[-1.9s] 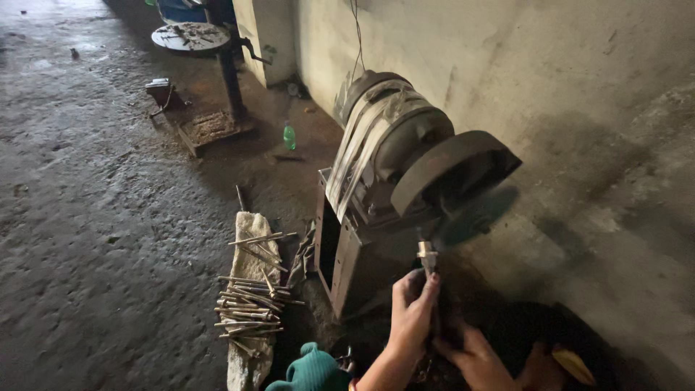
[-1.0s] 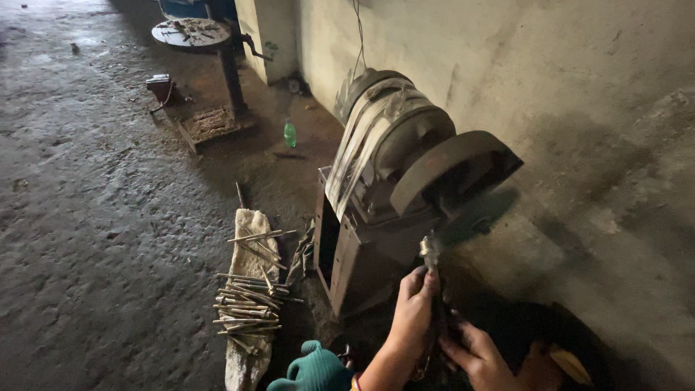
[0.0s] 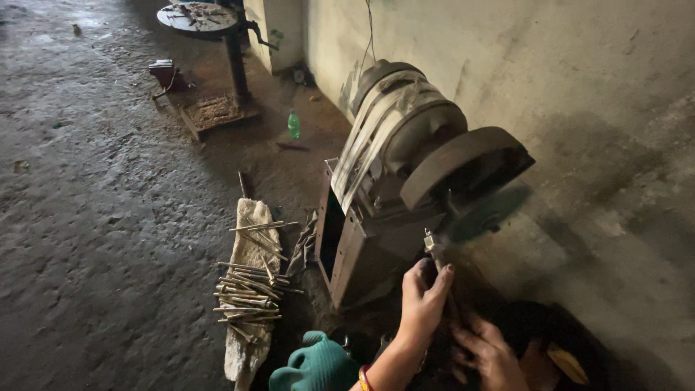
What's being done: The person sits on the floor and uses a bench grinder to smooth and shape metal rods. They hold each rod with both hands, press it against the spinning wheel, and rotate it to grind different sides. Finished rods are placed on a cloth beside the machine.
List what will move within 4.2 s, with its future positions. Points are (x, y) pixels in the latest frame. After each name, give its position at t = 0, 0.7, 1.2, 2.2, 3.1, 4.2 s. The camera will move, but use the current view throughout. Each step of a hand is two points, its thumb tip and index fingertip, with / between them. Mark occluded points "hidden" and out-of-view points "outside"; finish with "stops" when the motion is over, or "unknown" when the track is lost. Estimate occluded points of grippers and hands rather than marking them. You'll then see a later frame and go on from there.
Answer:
left hand: (450, 266)/(451, 271) (451, 301)/(442, 304) (442, 379)/(453, 363) (396, 235)/(397, 228) (407, 213)/(407, 213) (409, 205)/(410, 204)
right hand: (462, 327)/(459, 314) (455, 352)/(456, 318) (528, 376)/(524, 348) (473, 288)/(481, 269) (465, 271)/(470, 262) (455, 278)/(462, 265)

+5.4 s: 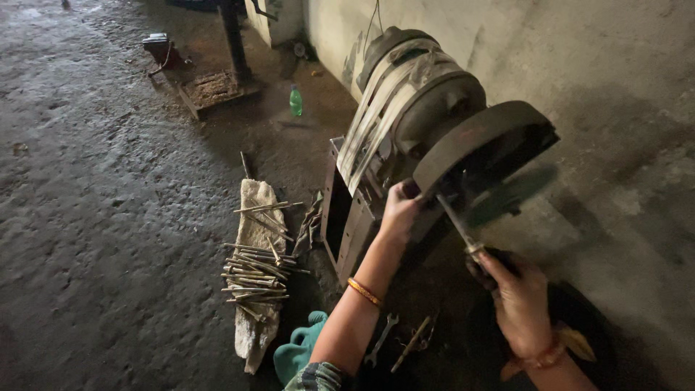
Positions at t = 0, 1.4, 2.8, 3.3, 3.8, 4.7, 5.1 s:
left hand: (430, 189)/(430, 180) (441, 191)/(441, 185) (443, 195)/(446, 199) (440, 203)/(445, 209) (437, 201)/(433, 205) (447, 214)/(447, 208) (436, 201)/(437, 201)
right hand: (491, 271)/(475, 249) (489, 262)/(483, 277) (507, 256)/(504, 284) (503, 282)/(501, 292) (493, 286)/(511, 289) (510, 298)/(527, 289) (506, 283)/(499, 293)

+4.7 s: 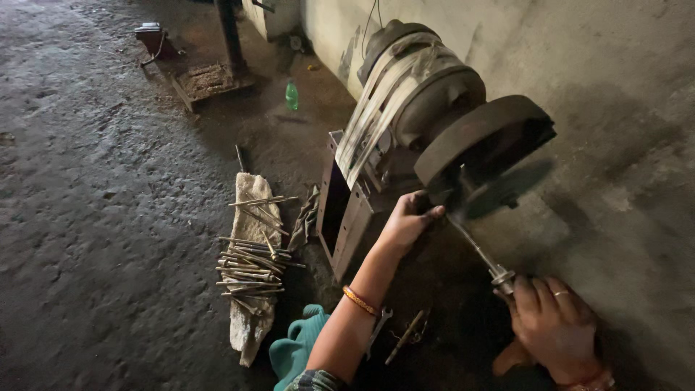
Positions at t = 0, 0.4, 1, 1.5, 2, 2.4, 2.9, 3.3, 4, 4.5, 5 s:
left hand: (442, 208)/(441, 203) (432, 196)/(432, 195) (436, 199)/(433, 204) (435, 199)/(434, 205) (421, 196)/(414, 187) (431, 193)/(427, 199) (441, 206)/(442, 199) (425, 194)/(424, 194) (430, 196)/(418, 190) stops
right hand: (503, 290)/(520, 281) (499, 275)/(492, 285) (508, 266)/(496, 288) (492, 288)/(509, 281) (490, 280)/(500, 268) (494, 280)/(500, 271) (501, 302)/(512, 277) (483, 277)/(498, 267) (483, 283)/(504, 280) (490, 277)/(488, 285) (492, 276)/(490, 289)

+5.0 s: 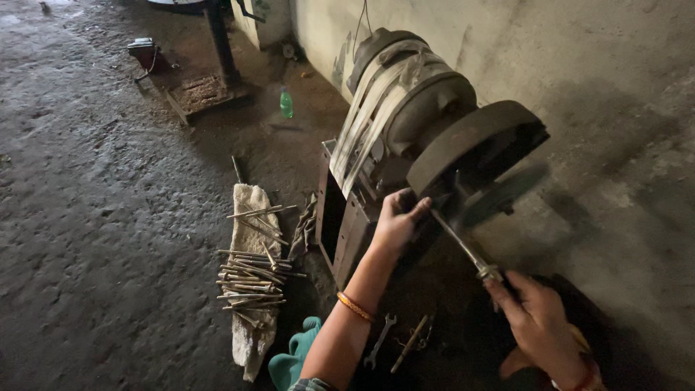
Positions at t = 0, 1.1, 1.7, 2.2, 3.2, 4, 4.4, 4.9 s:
left hand: (425, 202)/(409, 196) (427, 201)/(413, 197) (430, 207)/(419, 200) (431, 203)/(426, 200) (430, 200)/(426, 205) (421, 199)/(411, 192) (414, 199)/(405, 189) (422, 201)/(413, 190)
right hand: (491, 282)/(490, 294) (488, 284)/(506, 286) (499, 291)/(511, 303) (505, 272)/(503, 291) (503, 266)/(493, 285) (492, 268)/(489, 286) (481, 273)/(498, 280) (489, 278)/(498, 270)

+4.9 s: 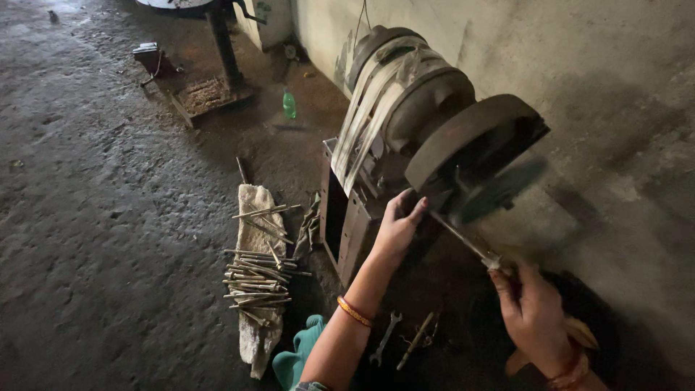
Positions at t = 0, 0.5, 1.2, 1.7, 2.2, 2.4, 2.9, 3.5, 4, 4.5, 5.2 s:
left hand: (424, 198)/(415, 187) (427, 196)/(428, 190) (427, 198)/(415, 190) (435, 200)/(436, 202) (434, 198)/(435, 201) (423, 196)/(424, 192) (427, 194)/(429, 194) (425, 192)/(430, 192) (429, 192)/(431, 190) (430, 189)/(431, 188) (433, 201)/(429, 207)
right hand: (492, 274)/(501, 265) (481, 273)/(498, 287) (486, 271)/(486, 287) (484, 307)/(483, 267) (502, 268)/(493, 286) (495, 256)/(490, 277) (500, 255)/(488, 279) (494, 254)/(482, 278) (493, 247)/(486, 265) (495, 245)/(479, 275) (488, 277)/(495, 284)

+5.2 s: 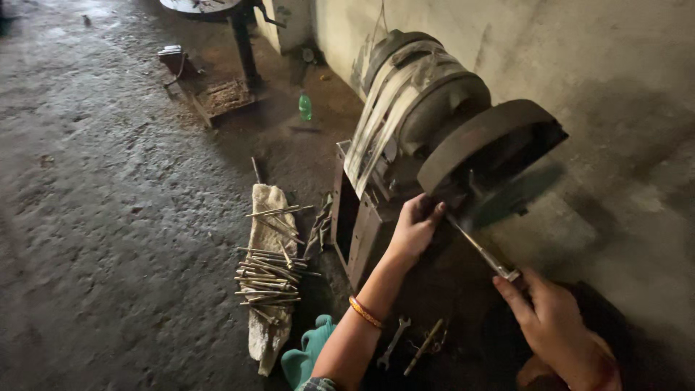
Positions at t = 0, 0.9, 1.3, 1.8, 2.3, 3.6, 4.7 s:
left hand: (447, 203)/(442, 209) (428, 197)/(425, 183) (425, 193)/(416, 184) (421, 192)/(415, 181) (426, 190)/(420, 179) (430, 191)/(430, 182) (500, 258)/(518, 256)
right hand: (501, 282)/(508, 290) (490, 277)/(508, 255) (480, 265)/(493, 266) (495, 247)/(485, 273) (475, 272)/(488, 263) (499, 252)/(499, 283) (515, 294)/(534, 284)

